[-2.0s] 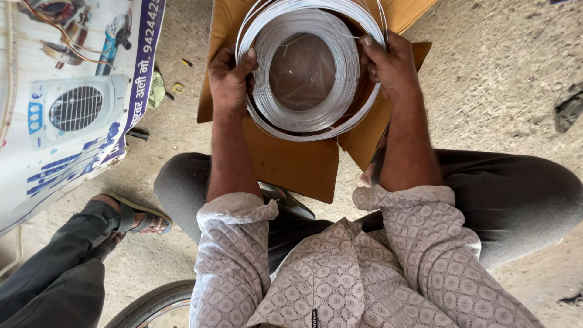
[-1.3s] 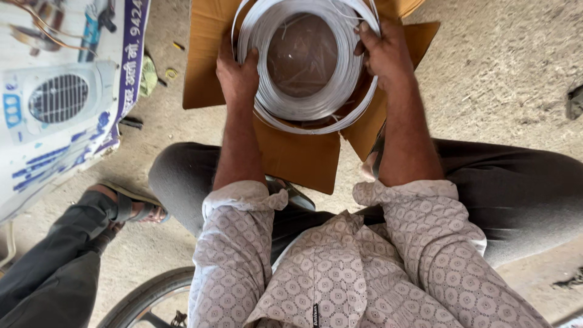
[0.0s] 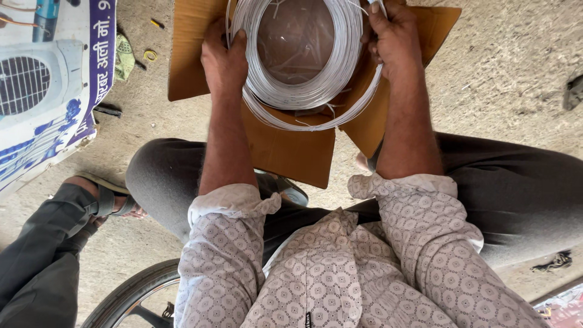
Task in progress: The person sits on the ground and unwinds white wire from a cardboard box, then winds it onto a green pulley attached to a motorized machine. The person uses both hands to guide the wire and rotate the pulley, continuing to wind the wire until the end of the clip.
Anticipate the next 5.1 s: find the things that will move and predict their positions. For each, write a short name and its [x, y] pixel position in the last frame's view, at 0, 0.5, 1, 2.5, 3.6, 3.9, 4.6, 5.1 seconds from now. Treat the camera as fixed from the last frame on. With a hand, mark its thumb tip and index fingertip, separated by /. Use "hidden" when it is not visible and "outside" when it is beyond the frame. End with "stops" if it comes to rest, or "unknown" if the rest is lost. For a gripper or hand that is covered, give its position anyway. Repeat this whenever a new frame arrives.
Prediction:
loose bundle of white wire loops: [306, 50] [304, 22] [300, 16] [329, 32] [319, 21] [314, 24] [317, 23] [320, 27]
cardboard box: [299, 73] [299, 73] [302, 46] [322, 27] stops
left hand: [243, 21]/[223, 5] [238, 18]/[215, 1] [245, 65]/[210, 60] [266, 116]/[264, 115] [384, 23]/[365, 21] [388, 27]/[379, 29] [393, 35]/[385, 26] [393, 27]/[374, 16]
right hand: outside/[363, 7] outside outside outside outside outside outside outside

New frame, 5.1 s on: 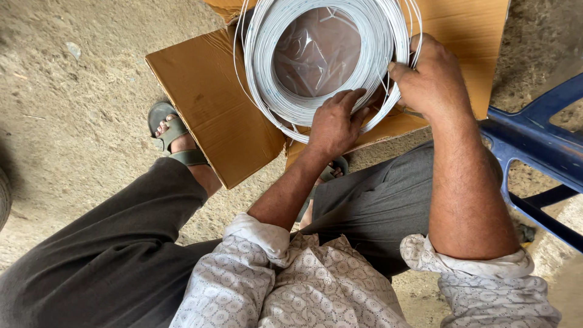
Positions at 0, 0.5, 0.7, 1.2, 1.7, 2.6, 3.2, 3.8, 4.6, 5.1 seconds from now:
loose bundle of white wire loops: [328, 58] [339, 69] [364, 67] [440, 41] [511, 13] outside outside outside outside hidden
white wire strand: hidden hidden hidden hidden [268, 66] [303, 95] [469, 45] [431, 76] [458, 89] outside
left hand: [367, 109]/[362, 90] [381, 112]/[374, 125] [429, 139]/[411, 128] [354, 105]/[356, 90] [256, 53]/[246, 15] [292, 96]/[292, 84] [357, 78]/[358, 70] [302, 89]/[304, 75] [322, 80]/[322, 64] outside
right hand: [392, 64]/[402, 54] [424, 13]/[413, 23] outside/[459, 9] [575, 7]/[540, 8] outside outside outside outside outside outside

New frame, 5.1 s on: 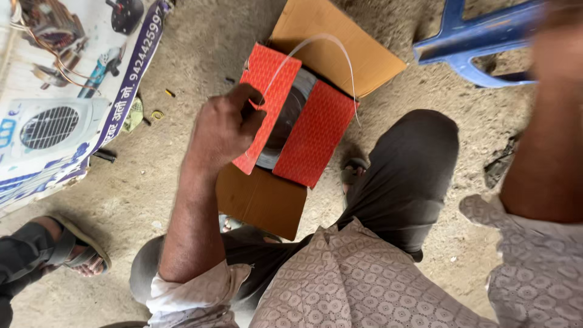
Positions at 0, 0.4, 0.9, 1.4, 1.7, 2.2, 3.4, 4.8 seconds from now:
cardboard box: [291, 123] [287, 114] [272, 121] [266, 121] [267, 123] [265, 120] [271, 111] [278, 125]
white wire strand: [314, 38] [273, 79] [206, 52] [215, 63] [234, 71] [205, 77] [231, 46] [245, 81]
left hand: [259, 112]/[256, 103] [252, 112]/[249, 107] [178, 111]/[177, 108] [178, 123]/[178, 116] [192, 119]/[194, 112] [214, 126]/[181, 103] [227, 121]/[212, 107] [239, 111]/[232, 104]
right hand: [466, 34]/[467, 22] [294, 108]/[272, 86] [226, 105]/[176, 81] [207, 119]/[188, 101] [207, 107]/[201, 104] [214, 99]/[194, 98] [217, 59]/[205, 59] [331, 134]/[342, 142]

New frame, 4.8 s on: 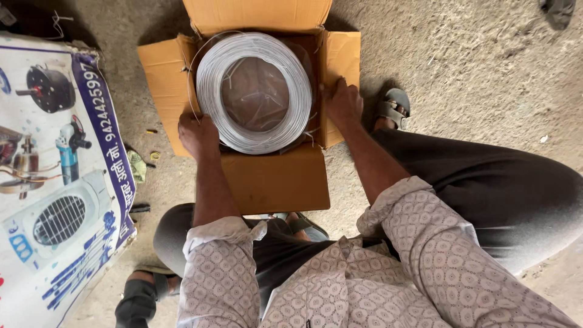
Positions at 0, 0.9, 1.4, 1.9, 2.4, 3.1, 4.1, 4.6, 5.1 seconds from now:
cardboard box: [260, 96] [264, 94] [262, 88] [248, 80] stops
white wire strand: [191, 73] [178, 88] [150, 10] [158, 217] hidden hidden hidden hidden hidden
left hand: [204, 107]/[195, 103] [206, 107]/[206, 107] [164, 47]/[178, 52] [212, 295]/[218, 243] unknown
right hand: [314, 73]/[335, 74] [276, 179]/[276, 175] [264, 203]/[261, 180] [370, 172]/[375, 158] unknown

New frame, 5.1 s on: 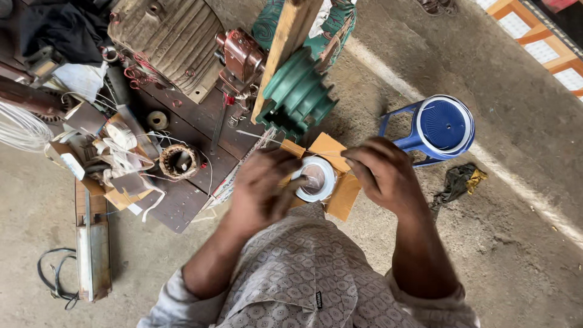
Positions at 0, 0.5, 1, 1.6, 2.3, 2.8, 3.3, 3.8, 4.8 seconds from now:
white wire strand: [323, 157] [304, 115] [286, 122] [283, 123] [271, 127] [260, 119] [258, 82] [268, 71] [303, 115]
left hand: [291, 177]/[287, 166] [280, 142]/[285, 135] [266, 129]/[274, 125] [274, 127]/[279, 125] [269, 134]/[270, 121] [257, 134]/[260, 121] [234, 75]/[234, 67] [267, 47]/[268, 23] [280, 95]/[285, 58]
right hand: [351, 161]/[348, 155] [329, 103]/[331, 103] [329, 95]/[325, 89] [322, 99]/[318, 96] [274, 142]/[290, 109] [277, 120]/[291, 103] [289, 115]/[304, 106] [292, 110]/[313, 90] [310, 112]/[304, 112]

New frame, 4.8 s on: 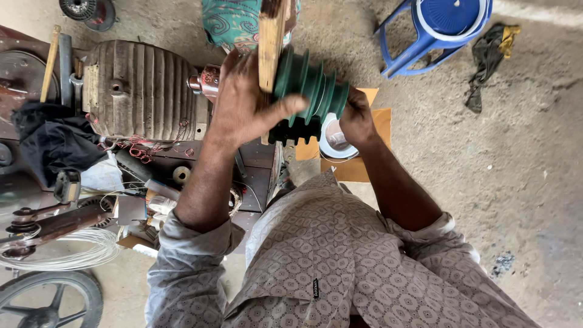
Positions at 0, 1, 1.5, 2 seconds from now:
white wire strand: [323, 100] [312, 131] [320, 114] [309, 102]
green stepped pulley on wooden board: [302, 93] [306, 102] [297, 100] [298, 105]
left hand: [302, 106]/[282, 59] [289, 73]/[273, 74] [290, 74]/[279, 59] [285, 84]/[271, 65]
right hand: [329, 93]/[322, 96] [297, 148]/[302, 155] [329, 120]/[337, 120] [323, 82]/[319, 83]

